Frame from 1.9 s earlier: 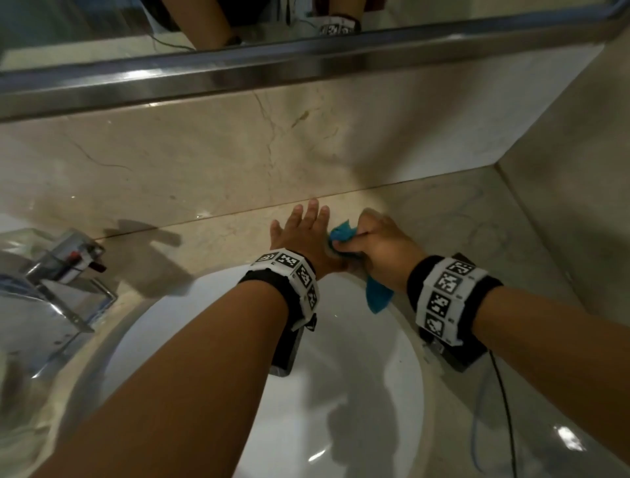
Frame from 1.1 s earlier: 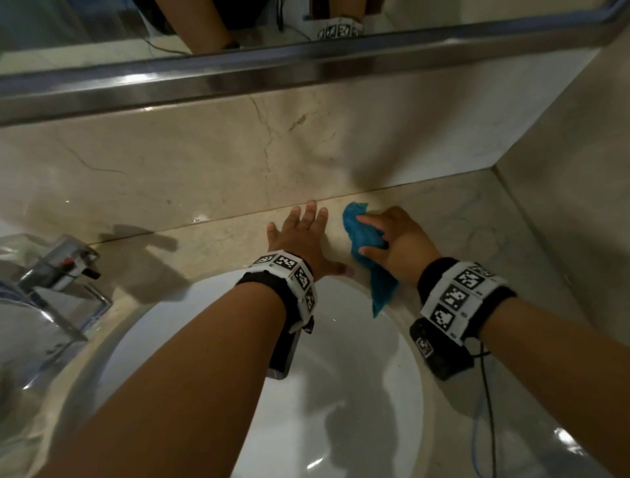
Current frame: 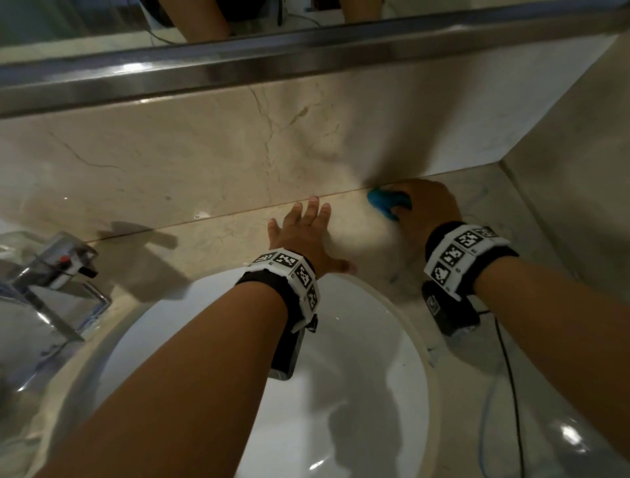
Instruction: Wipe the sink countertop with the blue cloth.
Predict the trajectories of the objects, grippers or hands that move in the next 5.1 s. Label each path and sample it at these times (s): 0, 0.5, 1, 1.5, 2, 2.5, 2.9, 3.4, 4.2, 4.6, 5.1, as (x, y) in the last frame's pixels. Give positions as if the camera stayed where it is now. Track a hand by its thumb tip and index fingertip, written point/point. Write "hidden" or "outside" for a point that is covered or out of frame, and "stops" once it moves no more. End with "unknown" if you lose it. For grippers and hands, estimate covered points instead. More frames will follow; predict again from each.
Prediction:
blue cloth: (388, 202) (386, 206) (387, 221) (399, 219) (399, 214) (401, 207) (436, 191) (418, 205) (402, 235) (397, 282) (398, 265)
left hand: (356, 268)/(327, 200) (357, 267)/(327, 200) (355, 267)/(327, 200) (369, 267)/(347, 199) (377, 276)/(358, 202) (378, 276)/(358, 199) (377, 276)/(358, 199) (378, 275)/(358, 199) (374, 285)/(354, 210) stops
right hand: (394, 200)/(387, 184) (395, 205)/(389, 195) (393, 224)/(386, 213) (406, 223)/(399, 208) (408, 219)/(399, 201) (415, 212)/(400, 194) (442, 192)/(442, 172) (425, 209)/(427, 188) (413, 236)/(396, 219) (409, 275)/(385, 264) (410, 263)/(391, 247)

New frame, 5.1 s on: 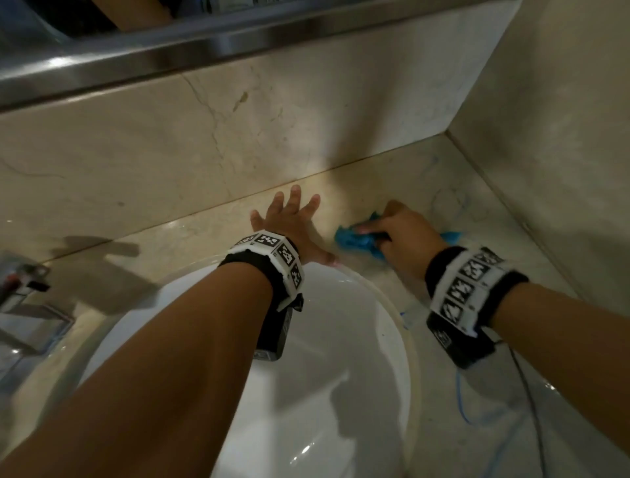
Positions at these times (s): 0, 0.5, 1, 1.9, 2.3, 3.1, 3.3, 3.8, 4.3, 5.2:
blue cloth: (364, 239) (367, 226) (370, 215) (414, 156) (415, 157) (390, 181) (392, 159) (405, 187) (392, 204) (402, 219)
left hand: (341, 264)/(318, 192) (349, 258)/(320, 194) (370, 251)/(342, 179) (370, 250)/(341, 177) (369, 250)/(341, 177) (369, 249)/(342, 176) (369, 249)/(341, 177) (368, 275)/(339, 197) stops
right hand: (374, 236)/(355, 224) (378, 225)/(360, 210) (377, 213)/(372, 194) (422, 166)/(416, 147) (415, 163)/(413, 149) (391, 181)/(383, 168) (397, 163)/(392, 153) (409, 191)/(403, 174) (400, 209)/(392, 191) (405, 221)/(394, 203)

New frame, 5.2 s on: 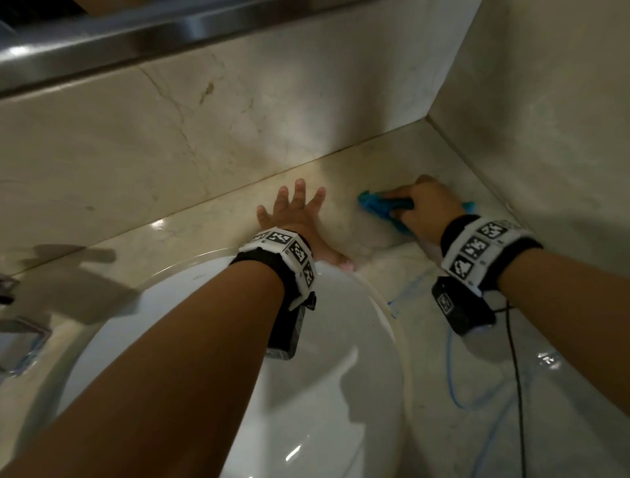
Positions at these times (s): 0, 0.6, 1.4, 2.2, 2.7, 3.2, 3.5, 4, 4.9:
blue cloth: (386, 207) (398, 199) (357, 231) (398, 193) (413, 213) (431, 221) (443, 216) (423, 233) (393, 242)
left hand: (351, 269)/(322, 187) (351, 268)/(322, 186) (352, 271)/(322, 186) (372, 278)/(348, 192) (372, 276)/(347, 190) (373, 278)/(348, 190) (374, 278)/(347, 190) (371, 277)/(343, 205) (365, 283)/(344, 207)
right hand: (389, 209)/(378, 192) (405, 202)/(392, 184) (366, 224)/(340, 215) (415, 193)/(394, 178) (430, 209)/(405, 198) (449, 220)/(426, 205) (454, 225)/(440, 205) (437, 238)/(425, 225) (406, 247)/(386, 231)

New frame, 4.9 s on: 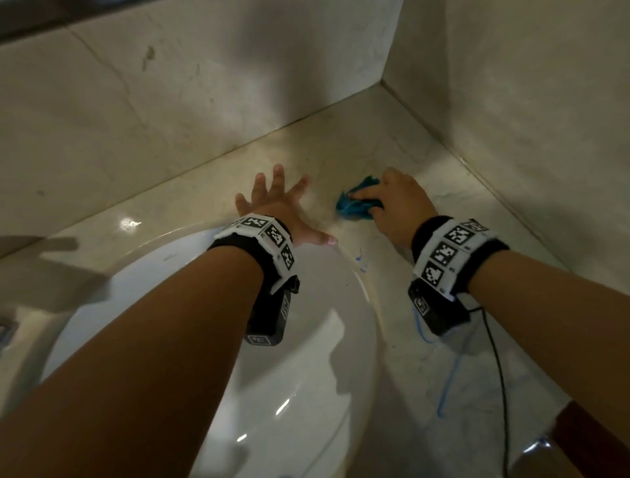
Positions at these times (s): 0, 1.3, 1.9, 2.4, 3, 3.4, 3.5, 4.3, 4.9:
blue cloth: (357, 203) (381, 204) (374, 198) (368, 180) (355, 192) (369, 182) (360, 213) (412, 205) (404, 228)
left hand: (334, 243)/(308, 174) (334, 243)/(307, 173) (335, 243)/(307, 172) (335, 243)/(307, 172) (335, 243)/(308, 171) (336, 243)/(309, 171) (336, 243)/(307, 170) (381, 259)/(363, 181) (385, 267)/(368, 187)
right hand: (370, 206)/(350, 193) (389, 205)/(367, 176) (368, 195)/(358, 176) (370, 197)/(364, 163) (358, 203)/(353, 182) (381, 179)/(369, 167) (370, 209)/(354, 199) (413, 209)/(406, 192) (411, 231)/(398, 211)

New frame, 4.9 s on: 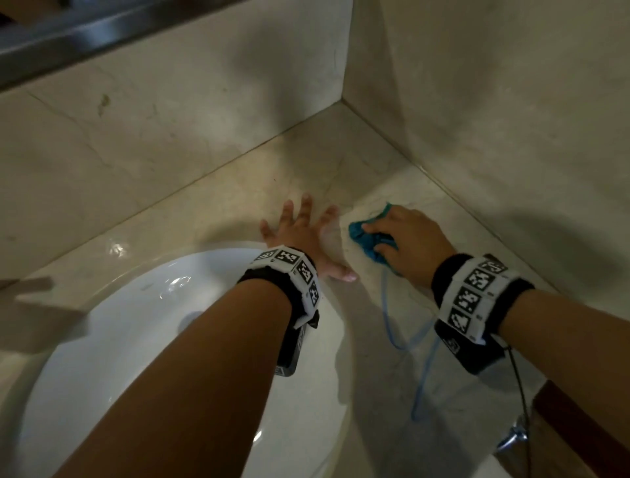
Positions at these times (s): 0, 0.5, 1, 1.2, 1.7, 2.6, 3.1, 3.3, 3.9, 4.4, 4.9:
blue cloth: (371, 239) (379, 252) (378, 263) (396, 209) (388, 234) (383, 271) (377, 280) (417, 225) (421, 257) (411, 263) (381, 285)
left hand: (355, 279)/(335, 202) (355, 279)/(335, 202) (355, 279)/(335, 203) (354, 279)/(335, 203) (359, 309)/(342, 226) (360, 310)/(343, 223) (360, 310)/(343, 223) (360, 310)/(343, 223) (360, 310)/(342, 223) (361, 309)/(343, 223) (359, 317)/(343, 232)
right hand: (378, 242)/(365, 223) (386, 255)/(369, 238) (383, 265)/(367, 246) (398, 206)/(391, 192) (393, 233)/(382, 217) (392, 268)/(374, 250) (384, 275)/(363, 258) (424, 224)/(417, 209) (429, 258)/(419, 238) (418, 262)/(407, 240) (391, 281)/(375, 261)

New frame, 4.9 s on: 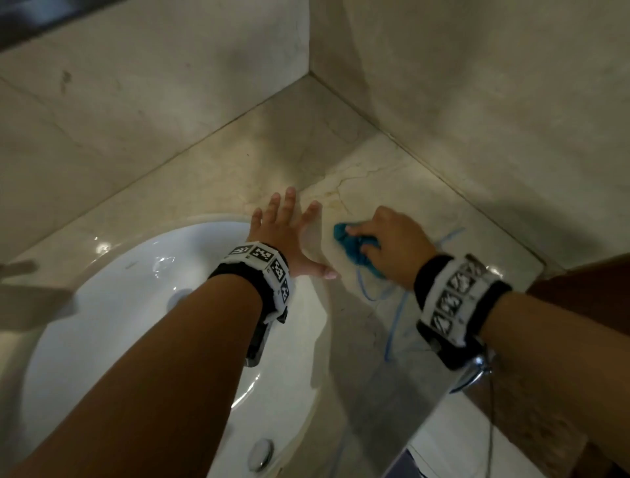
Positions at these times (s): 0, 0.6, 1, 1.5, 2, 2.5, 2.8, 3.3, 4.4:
blue cloth: (354, 245) (348, 267) (368, 172) (398, 186) (403, 211) (428, 210) (400, 257) (409, 257) (426, 251)
left hand: (334, 275)/(316, 199) (333, 280)/(316, 199) (340, 262)/(317, 192) (342, 260)/(318, 192) (370, 250)/(351, 194) (385, 259)/(363, 198) (385, 261)/(363, 198) (381, 272)/(359, 206) (354, 302)/(348, 214)
right hand: (363, 240)/(348, 224) (356, 265)/(334, 250) (380, 174)/(367, 158) (406, 181)/(400, 167) (417, 207)/(404, 194) (437, 206)/(430, 194) (413, 250)/(398, 237) (419, 250)/(414, 238) (430, 246)/(425, 225)

